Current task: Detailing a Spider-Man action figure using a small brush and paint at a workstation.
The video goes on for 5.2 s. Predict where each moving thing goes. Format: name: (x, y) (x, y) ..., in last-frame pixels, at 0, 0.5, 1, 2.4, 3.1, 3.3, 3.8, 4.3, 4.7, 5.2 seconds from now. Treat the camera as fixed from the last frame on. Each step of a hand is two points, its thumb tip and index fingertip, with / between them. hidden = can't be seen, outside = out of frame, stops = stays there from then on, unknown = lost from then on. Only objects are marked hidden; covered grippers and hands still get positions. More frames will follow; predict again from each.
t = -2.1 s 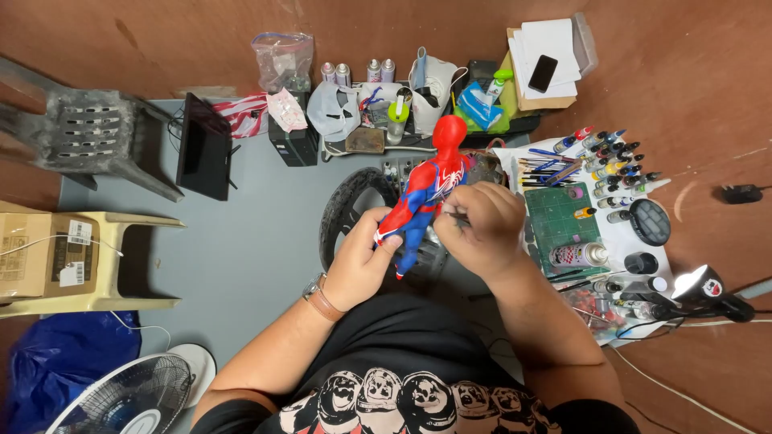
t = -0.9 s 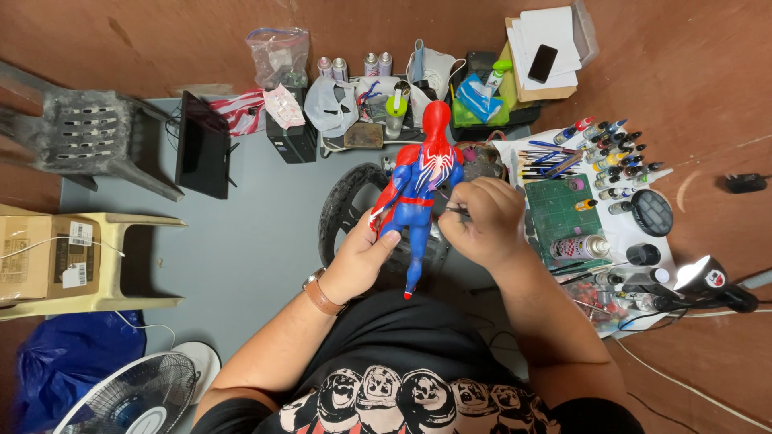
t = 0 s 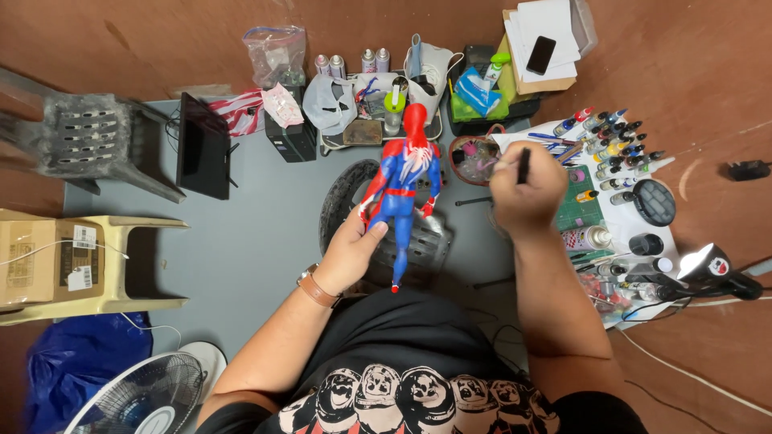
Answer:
Spider-Man action figure: (402, 188) (375, 182) (433, 191) (449, 207) (480, 233) (469, 235) (430, 223) (432, 205) (436, 195) (437, 189)
black tweezers: (523, 166) (605, 252) (576, 289) (584, 299) (652, 222) (622, 206) (549, 175) (523, 211) (505, 211) (485, 209)
left hand: (382, 220)/(384, 200) (367, 221)/(375, 214) (421, 229)/(432, 220) (440, 247)/(442, 241) (459, 260)/(467, 240) (445, 257)/(463, 239) (406, 246)/(428, 233) (410, 234)/(421, 206) (413, 233)/(420, 210) (417, 235)/(427, 220)
right hand: (510, 163)/(499, 167) (593, 252)/(590, 260) (569, 292)/(574, 296) (575, 294)/(574, 300) (681, 230)/(655, 216) (643, 211)/(619, 197) (553, 174)/(533, 172) (503, 221)/(519, 203) (487, 213)/(500, 202) (469, 208)/(475, 205)

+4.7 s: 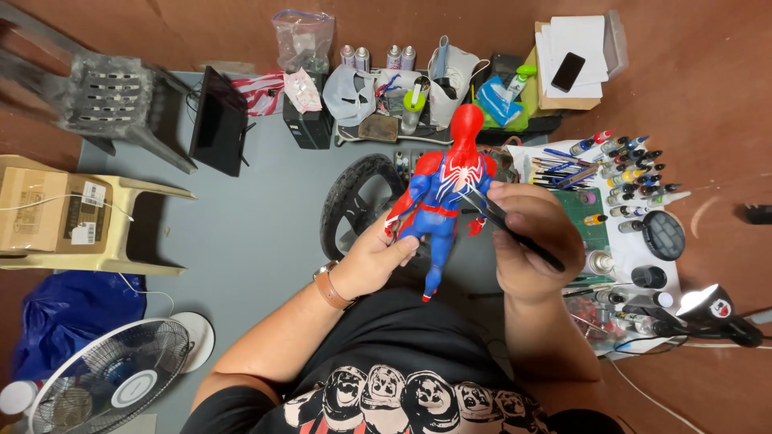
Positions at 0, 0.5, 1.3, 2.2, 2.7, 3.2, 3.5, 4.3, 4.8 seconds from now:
black tweezers: (509, 228) (489, 223) (484, 214) (481, 214) (482, 217) (484, 220) (484, 222) (519, 223) (509, 229)
left hand: (415, 238)/(425, 215) (418, 240)/(430, 227) (426, 242)/(435, 237) (425, 243)/(433, 239) (427, 246)/(434, 238) (425, 247)/(434, 237) (424, 248)/(434, 238) (417, 247)/(415, 233) (411, 242)/(406, 221)
right hand: (491, 228)/(506, 218) (473, 220)/(480, 218) (468, 207)/(476, 204) (465, 206)/(472, 202) (466, 207)/(472, 205) (467, 211)/(476, 206) (467, 213)/(473, 208) (515, 236)/(521, 214) (518, 219)/(494, 199)

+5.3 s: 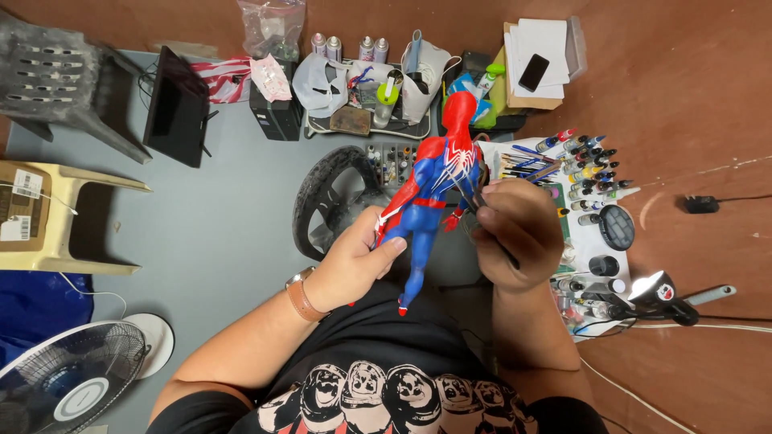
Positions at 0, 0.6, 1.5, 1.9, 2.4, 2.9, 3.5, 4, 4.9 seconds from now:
Spider-Man action figure: (432, 195) (428, 195) (429, 197) (428, 196) (428, 196) (424, 194) (417, 189) (419, 192) (433, 204)
black tweezers: (487, 224) (475, 218) (472, 217) (473, 218) (471, 217) (474, 213) (478, 208) (479, 199) (547, 152)
left hand: (400, 242)/(404, 235) (397, 242)/(403, 232) (397, 243)/(402, 233) (397, 242)/(403, 231) (398, 242)/(402, 232) (397, 235)/(393, 216) (385, 227)/(381, 203) (386, 227)/(379, 206) (392, 233)/(398, 221)
right hand: (475, 235)/(477, 214) (464, 230)/(460, 213) (459, 221)/(454, 211) (462, 223)/(456, 215) (459, 220)/(452, 214) (507, 253)/(508, 209) (464, 191)/(468, 189) (465, 184)/(467, 189) (588, 136)/(560, 141)

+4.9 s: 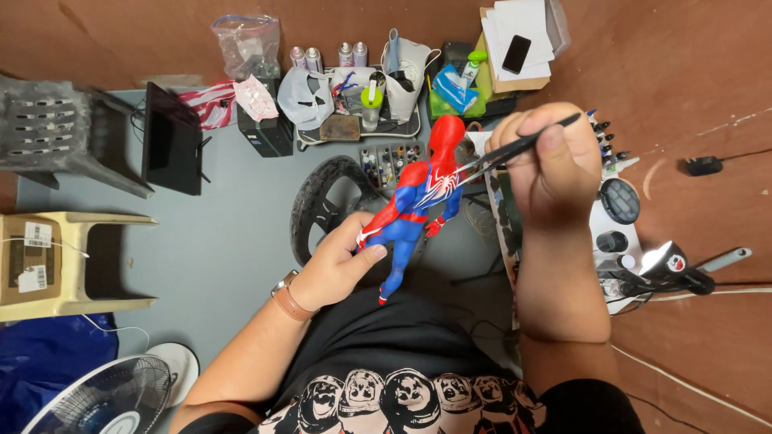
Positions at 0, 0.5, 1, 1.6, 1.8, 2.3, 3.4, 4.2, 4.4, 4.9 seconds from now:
Spider-Man action figure: (416, 210) (417, 219) (417, 221) (418, 224) (418, 225) (420, 227) (420, 225) (406, 208) (400, 203) (398, 201)
black tweezers: (516, 147) (493, 147) (491, 151) (491, 154) (491, 155) (492, 158) (493, 157) (472, 196) (468, 205) (455, 208)
left hand: (379, 244)/(384, 232) (378, 250)/(382, 239) (378, 252)/(383, 238) (378, 254)/(385, 239) (379, 255)/(385, 240) (380, 256)/(387, 239) (381, 254)/(387, 236) (375, 245)/(371, 222) (371, 238)/(366, 219) (366, 238)/(364, 215)
right hand: (554, 127)/(528, 135) (511, 124)/(492, 137) (511, 125)/(493, 140) (511, 127)/(493, 144) (512, 127)/(494, 144) (512, 130)/(494, 147) (511, 130)/(493, 148) (528, 163)/(513, 177) (458, 189)/(454, 187) (447, 192)/(448, 186)

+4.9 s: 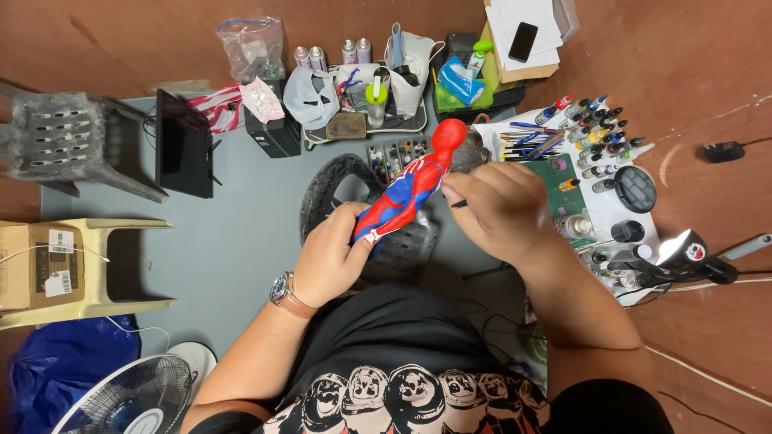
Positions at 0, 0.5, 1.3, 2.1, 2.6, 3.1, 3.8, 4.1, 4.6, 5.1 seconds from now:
Spider-Man action figure: (402, 198) (401, 198) (405, 200) (415, 208) (417, 208) (412, 204) (409, 203) (403, 200) (354, 187) (378, 183)
black tweezers: (458, 203) (459, 203) (544, 188) (503, 176) (501, 178) (483, 195) (505, 234) (510, 244) (517, 256) (567, 299)
left hand: (371, 236)/(369, 213) (371, 236)/(369, 212) (373, 239)/(374, 221) (382, 244)/(383, 225) (384, 244)/(385, 224) (380, 239)/(378, 216) (374, 242)/(373, 219) (373, 240)/(370, 218) (349, 227)/(350, 214) (391, 227)/(381, 219)
right hand: (450, 187)/(450, 181) (453, 189)/(453, 186) (611, 181)/(544, 176) (513, 165)/(508, 169) (512, 169)/(506, 171) (476, 191)/(470, 185) (457, 193)/(457, 195) (454, 208)/(453, 213) (509, 253)/(506, 253) (561, 295)/(558, 296)

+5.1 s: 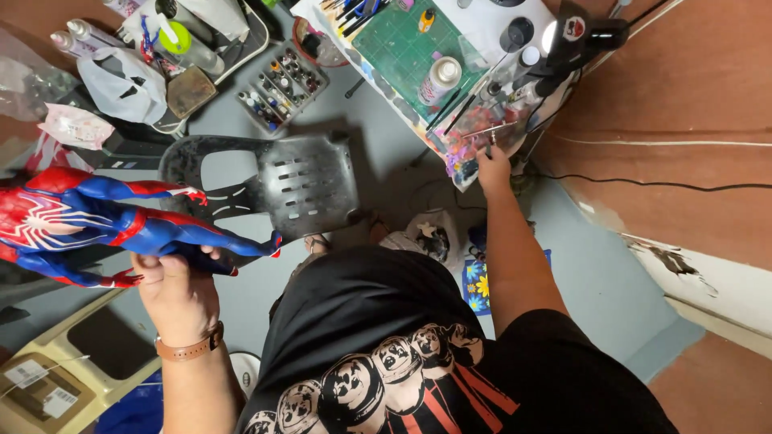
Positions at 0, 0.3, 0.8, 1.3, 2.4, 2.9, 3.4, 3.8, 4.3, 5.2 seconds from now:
Spider-Man action figure: (115, 225) (158, 231) (215, 194) (215, 212) (73, 208) (103, 247) (129, 251) (122, 258) (130, 251) (136, 245)
black tweezers: (490, 146) (466, 152) (483, 147) (433, 90) (74, 64) (55, 155) outside (32, 207) (7, 222) (22, 210)
left hand: (174, 258)/(163, 253) (204, 259)/(191, 246) (237, 237)/(221, 211) (217, 262)/(219, 217) (114, 272)/(106, 229) (108, 291)/(110, 262) (123, 293)/(130, 261) (113, 298)/(125, 262) (124, 292)/(131, 257) (130, 284)/(133, 255)
right hand: (482, 147)/(482, 147) (461, 156)/(464, 156) (480, 146)/(486, 148) (461, 69)/(438, 77) (76, 73)/(69, 39) (41, 142)/(44, 138) outside (14, 201)/(17, 196) outside (5, 208)/(7, 206)

